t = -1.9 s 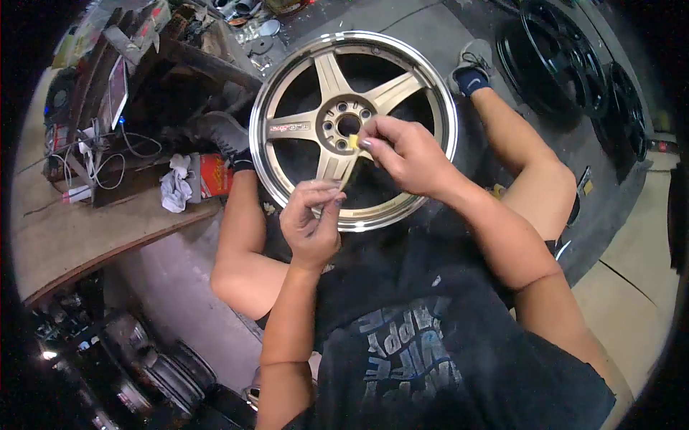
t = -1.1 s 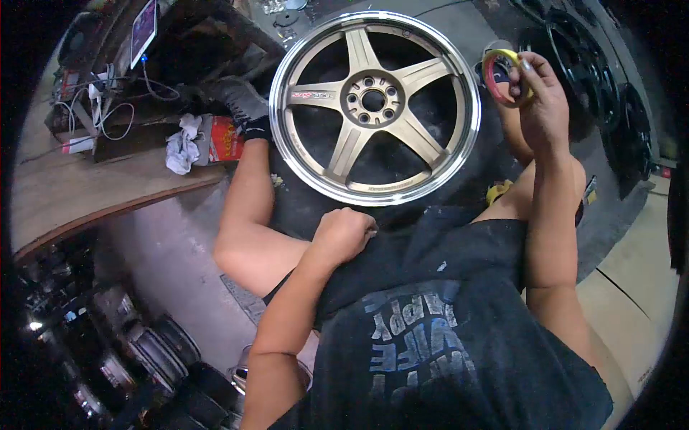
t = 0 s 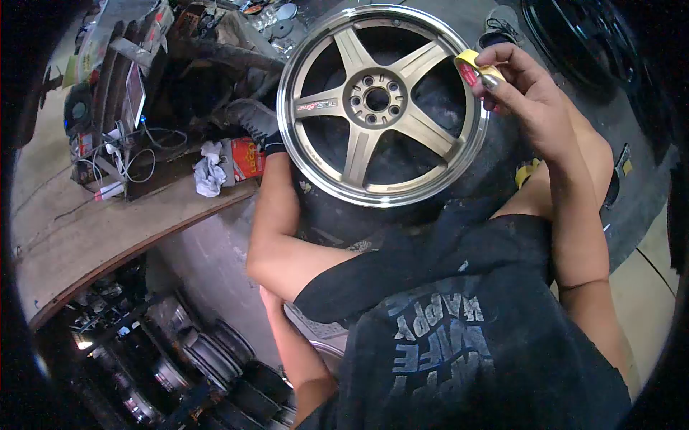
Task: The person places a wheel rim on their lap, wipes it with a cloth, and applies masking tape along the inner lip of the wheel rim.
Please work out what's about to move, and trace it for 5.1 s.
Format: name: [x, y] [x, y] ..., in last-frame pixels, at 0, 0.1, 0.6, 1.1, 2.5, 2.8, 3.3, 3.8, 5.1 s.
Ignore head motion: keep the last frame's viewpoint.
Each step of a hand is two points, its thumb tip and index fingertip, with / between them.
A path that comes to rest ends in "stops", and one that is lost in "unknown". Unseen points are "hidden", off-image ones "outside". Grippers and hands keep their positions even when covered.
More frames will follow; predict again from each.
yellow masking tape roll with red core: [478, 74] [465, 79] [472, 85] [490, 92] [378, 172] [433, 183] [452, 202] [443, 182] [440, 173]
left hand: [285, 269]/[271, 258] [283, 271]/[267, 261] [233, 233]/[229, 235] [385, 152]/[351, 139] [345, 154]/[345, 153] [219, 169]/[218, 166] [285, 140]/[270, 128] [299, 141]/[291, 137] [284, 152]/[295, 136]
right hand: [485, 79]/[475, 64] [473, 84]/[461, 69] [480, 92]/[468, 74] [481, 101]/[475, 85] [390, 196]/[365, 155] [431, 188]/[425, 175] [463, 213]/[455, 201] [459, 196]/[449, 181] [463, 182]/[441, 173]

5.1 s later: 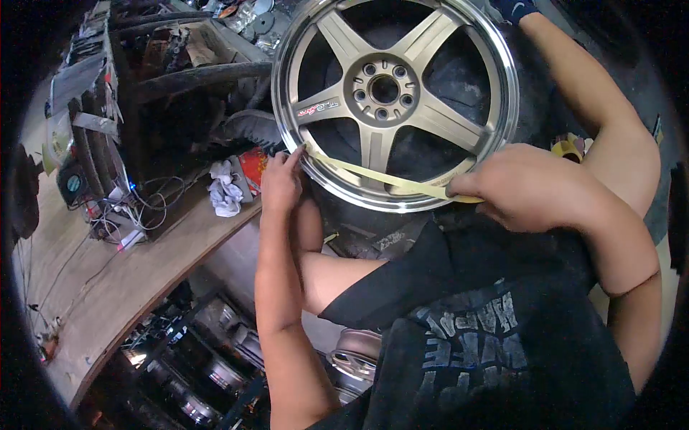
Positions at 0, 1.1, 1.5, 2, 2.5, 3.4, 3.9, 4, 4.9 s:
yellow masking tape roll with red core: [467, 195] [468, 197] [474, 221] [471, 220] [469, 209] [474, 203] [468, 200] [467, 198] [465, 204]
left hand: [293, 167]/[300, 147] [325, 159]/[312, 151] [309, 151]/[297, 151] [312, 157]/[300, 152] [297, 150]/[288, 140] [321, 196]/[326, 167] [331, 207]/[329, 176] [330, 207]/[329, 175] [317, 190]/[318, 165]
right hand: [494, 207]/[469, 193] [484, 213]/[463, 198] [491, 235]/[476, 220] [490, 235]/[477, 219] [490, 224]/[478, 210] [490, 222]/[472, 204] [482, 219]/[459, 199] stops

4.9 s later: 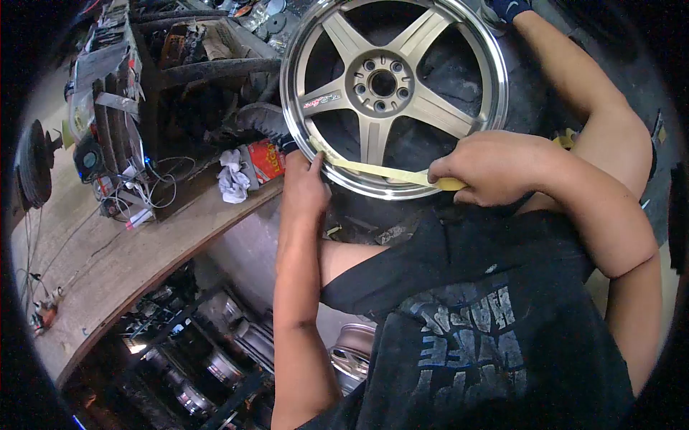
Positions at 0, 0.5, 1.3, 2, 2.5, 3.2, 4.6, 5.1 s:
yellow masking tape roll with red core: [450, 182] [465, 175] [455, 187] [457, 183] [455, 184] [451, 182] [441, 164] [445, 163]
left hand: [318, 175]/[320, 152] [310, 175]/[316, 148] [328, 192]/[330, 160] [311, 169]/[315, 148] [338, 202]/[334, 165] [338, 198]/[342, 172] [354, 207]/[354, 177] [327, 198]/[333, 172]
right hand: [464, 198]/[444, 180] [473, 188]/[457, 169] [465, 206]/[448, 183] [466, 202]/[450, 181] [462, 202]/[444, 179] [459, 199]/[440, 178] [447, 178]/[431, 162] [449, 175]/[435, 161]

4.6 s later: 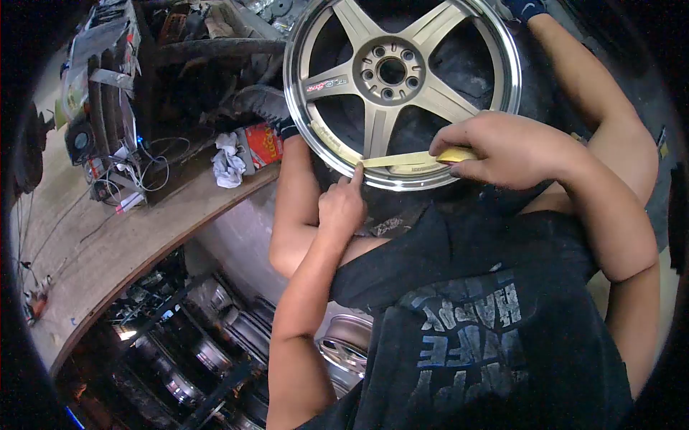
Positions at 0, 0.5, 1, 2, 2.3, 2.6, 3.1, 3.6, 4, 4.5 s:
gold five-spoke wheel rim: [391, 71] [391, 71] [391, 71] [391, 71] [391, 71] [390, 73] [402, 98] stops
yellow masking tape roll with red core: [455, 156] [458, 155] [448, 139] [456, 160] [454, 118] [442, 114] [418, 177] [409, 179] [444, 241] [452, 225]
left hand: [354, 196]/[356, 166] [327, 185]/[334, 158] [354, 194]/[349, 161] [347, 197]/[344, 172] [332, 175]/[318, 149] [342, 167]/[336, 156] [307, 158]/[302, 142] [317, 173]/[327, 158] [334, 198]/[343, 169] [341, 199]/[344, 172]
right hand: [461, 171]/[444, 153] [462, 169]/[447, 153] [443, 142]/[436, 128] [453, 174]/[442, 158] [448, 113]/[452, 103] [436, 99]/[443, 103] [420, 176]/[428, 166] [412, 189]/[391, 151] [431, 244]/[428, 226] [435, 240]/[436, 214]

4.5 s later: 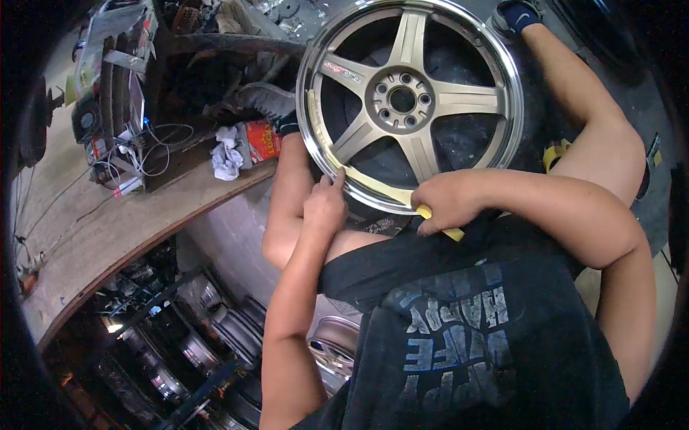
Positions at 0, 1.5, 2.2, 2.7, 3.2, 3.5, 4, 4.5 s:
yellow masking tape roll with red core: [441, 223] [443, 201] [437, 191] [436, 180] [435, 188] [433, 184] [434, 172] [392, 162]
left hand: [335, 196]/[340, 170] [350, 209]/[354, 178] [349, 206]/[354, 180] [347, 203]/[354, 184] [374, 221]/[373, 193] [377, 226]/[374, 190] [332, 194]/[342, 175] [328, 177]/[313, 169]
right hand: [425, 235]/[427, 212] [425, 213]/[422, 192] [424, 201]/[419, 183] [425, 191]/[414, 171] [424, 197]/[415, 178] [423, 192]/[416, 174] [430, 182]/[418, 167] [430, 81]/[430, 62]

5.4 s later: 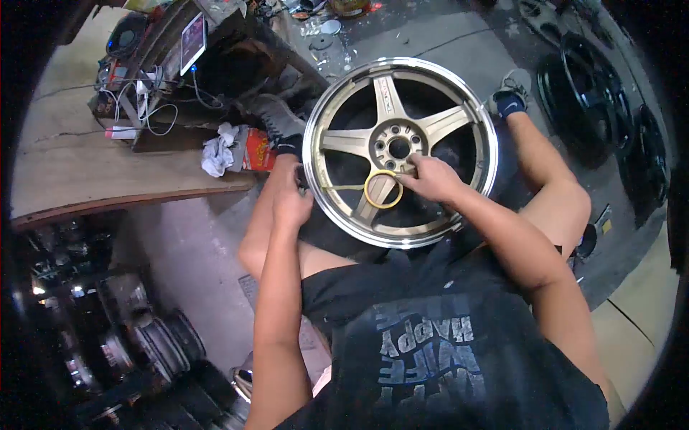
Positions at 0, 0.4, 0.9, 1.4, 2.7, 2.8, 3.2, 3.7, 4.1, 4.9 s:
yellow masking tape roll with red core: [383, 189] [400, 186] [452, 240] [448, 223] [453, 202] [457, 190] [445, 209] [439, 214] [442, 220] hidden
left hand: [309, 186]/[302, 163] [317, 188]/[323, 167] [321, 195]/[327, 170] [323, 225]/[333, 201] [315, 197]/[320, 182] [311, 200]/[320, 183] [335, 229]/[346, 211] [334, 232]/[344, 213] [335, 192]/[338, 167] [335, 224]/[349, 211]
right hand: [399, 181]/[412, 166] [396, 183]/[398, 173] [426, 254]/[416, 242] [422, 235]/[415, 223] [424, 209]/[418, 199] [426, 198]/[421, 189] [416, 218]/[412, 209] [413, 222]/[410, 213] [418, 228]/[411, 220] [412, 247]/[406, 241]

